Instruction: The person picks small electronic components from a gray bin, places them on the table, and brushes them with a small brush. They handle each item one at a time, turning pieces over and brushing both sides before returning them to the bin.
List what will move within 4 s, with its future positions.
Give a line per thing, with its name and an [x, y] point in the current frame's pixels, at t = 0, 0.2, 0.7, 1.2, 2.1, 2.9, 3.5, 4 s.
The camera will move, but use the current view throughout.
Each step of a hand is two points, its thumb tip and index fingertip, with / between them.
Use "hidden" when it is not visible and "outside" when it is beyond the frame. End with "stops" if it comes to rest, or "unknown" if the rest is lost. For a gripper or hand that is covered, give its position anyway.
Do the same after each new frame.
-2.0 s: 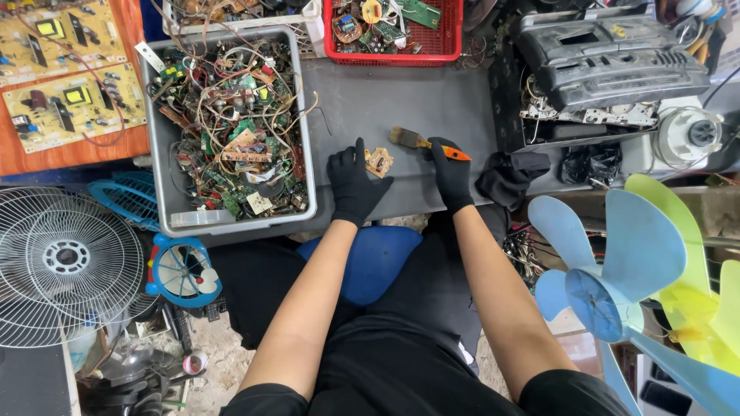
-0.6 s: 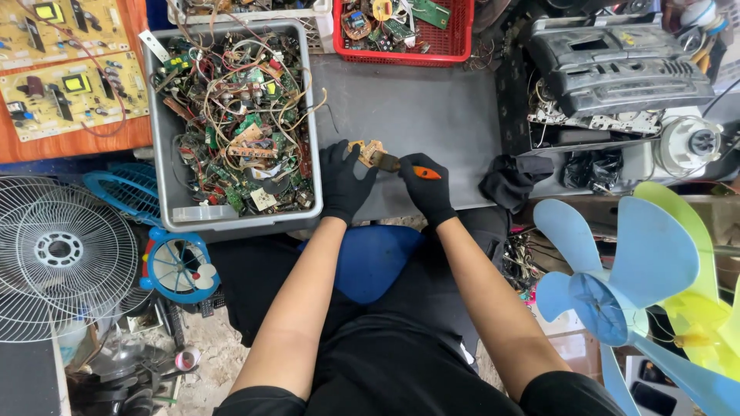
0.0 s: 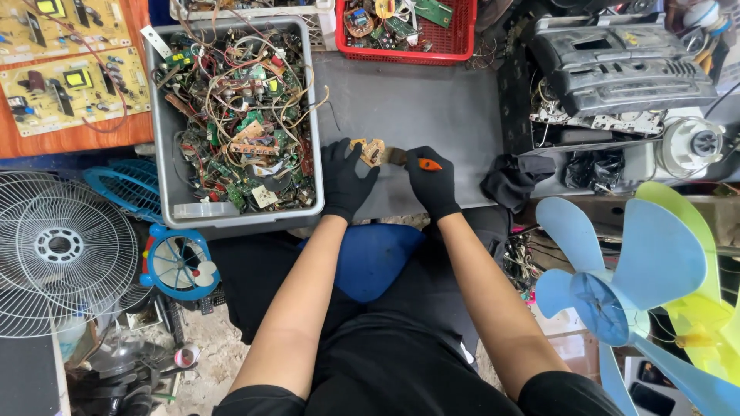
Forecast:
small brush with orange handle: [410, 161] [406, 162] [408, 163] [414, 153] [408, 163] [408, 161] [401, 154] [401, 131]
right hand: [413, 153]/[410, 160] [406, 152]/[403, 161] [402, 151]/[399, 162] [409, 144]/[407, 151] [401, 151]/[399, 160] [402, 149]/[400, 159] [392, 143]/[390, 153] [392, 125]/[393, 127]

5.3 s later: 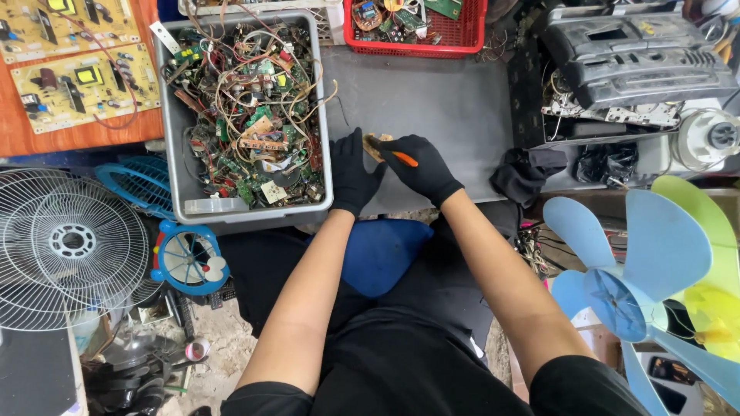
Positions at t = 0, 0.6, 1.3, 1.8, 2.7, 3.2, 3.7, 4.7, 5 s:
small brush with orange handle: [391, 151] [396, 160] [408, 149] [414, 145] [414, 153] [414, 158] [418, 150] [416, 153] [413, 145]
right hand: [383, 150]/[379, 145] [386, 157]/[387, 158] [400, 145]/[399, 145] [408, 138]/[411, 135] [404, 148]/[405, 150] [406, 149]/[405, 155] [413, 143]/[412, 146] [408, 148]/[409, 150] [403, 139]/[404, 141]

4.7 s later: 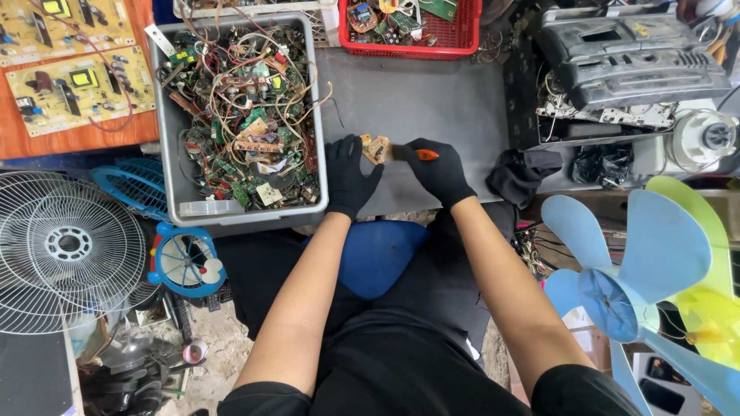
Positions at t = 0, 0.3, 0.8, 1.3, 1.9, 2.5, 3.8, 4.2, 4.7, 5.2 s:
small brush with orange handle: [412, 154] [408, 146] [396, 143] [410, 151] [411, 156] [412, 159] [404, 165] [416, 153] [408, 141] [398, 142]
right hand: [403, 149]/[404, 151] [398, 140]/[399, 142] [386, 136]/[389, 143] [401, 142]/[405, 151] [405, 143]/[405, 154] [404, 146]/[403, 156] [393, 156]/[398, 165] [408, 144]/[410, 150] [400, 133]/[402, 140] [391, 134]/[393, 143]

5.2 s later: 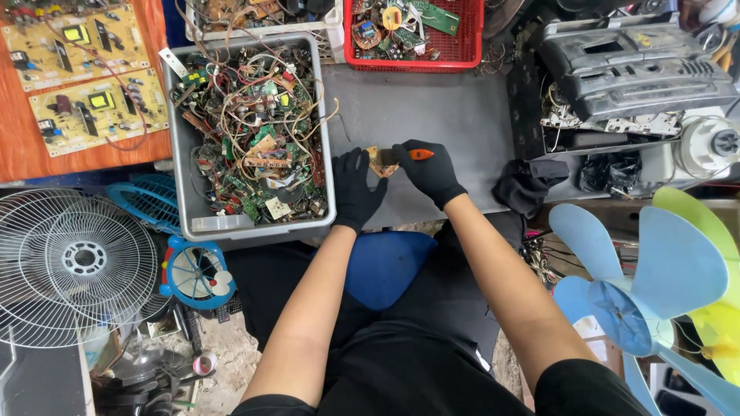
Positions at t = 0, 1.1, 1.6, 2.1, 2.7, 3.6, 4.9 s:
small brush with orange handle: [404, 155] [423, 171] [429, 161] [419, 166] [422, 169] [421, 173] [422, 145]
left hand: [385, 177]/[366, 152] [385, 177]/[367, 152] [386, 177]/[368, 152] [386, 177]/[367, 152] [388, 177]/[368, 152] [385, 176]/[375, 157] [385, 178]/[389, 162]
right hand: [397, 148]/[398, 156] [414, 158]/[416, 175] [426, 149]/[422, 160] [412, 154]/[412, 166] [416, 158]/[413, 164] [416, 161]/[413, 168] [413, 134]/[414, 145]

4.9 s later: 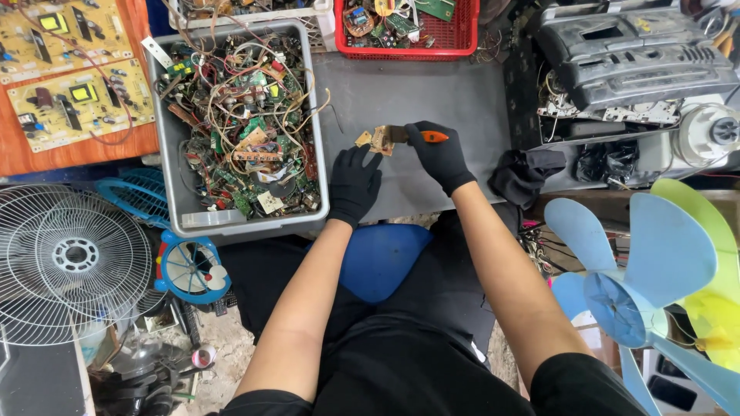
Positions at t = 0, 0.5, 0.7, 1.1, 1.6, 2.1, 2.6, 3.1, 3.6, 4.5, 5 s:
small brush with orange handle: [416, 135] [419, 134] [415, 143] [416, 138] [449, 128] [442, 137] [441, 135] [440, 130] [401, 148] [402, 142] [388, 133]
left hand: [378, 168]/[382, 152] [379, 168]/[383, 151] [379, 169]/[383, 152] [379, 169]/[382, 151] [379, 171]/[378, 155] [395, 142]/[376, 116] [372, 141]/[363, 138] [364, 156]/[364, 152] [373, 165]/[374, 169] [365, 164]/[365, 162] [364, 165]/[365, 164]
right hand: [407, 124]/[408, 135] [410, 125]/[411, 134] [408, 132]/[409, 147] [407, 127]/[408, 136] [455, 127]/[447, 120] [441, 135]/[443, 126] [443, 134]/[446, 121] [437, 129]/[441, 121] [393, 142]/[395, 137] [395, 137]/[399, 134] [375, 128]/[381, 127]

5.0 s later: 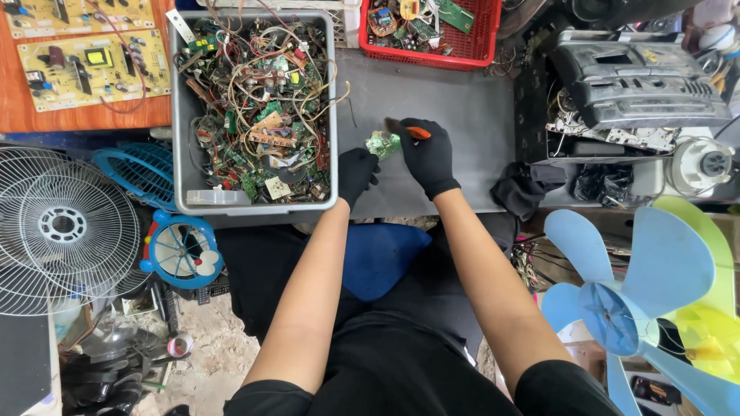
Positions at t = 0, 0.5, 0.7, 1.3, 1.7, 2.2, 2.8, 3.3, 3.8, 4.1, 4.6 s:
small brush with orange handle: [406, 129] [409, 134] [414, 142] [421, 145] [414, 147] [403, 141] [418, 142] [417, 143] [419, 140] [415, 141] [411, 133]
right hand: [394, 123]/[399, 122] [403, 132]/[406, 128] [407, 139]/[412, 141] [414, 139]/[416, 136] [406, 143]/[409, 138] [392, 138]/[396, 134] [414, 134]/[416, 131] [413, 138]/[414, 135] [411, 135]/[415, 132] [408, 136]/[412, 133] [402, 129]/[403, 126]

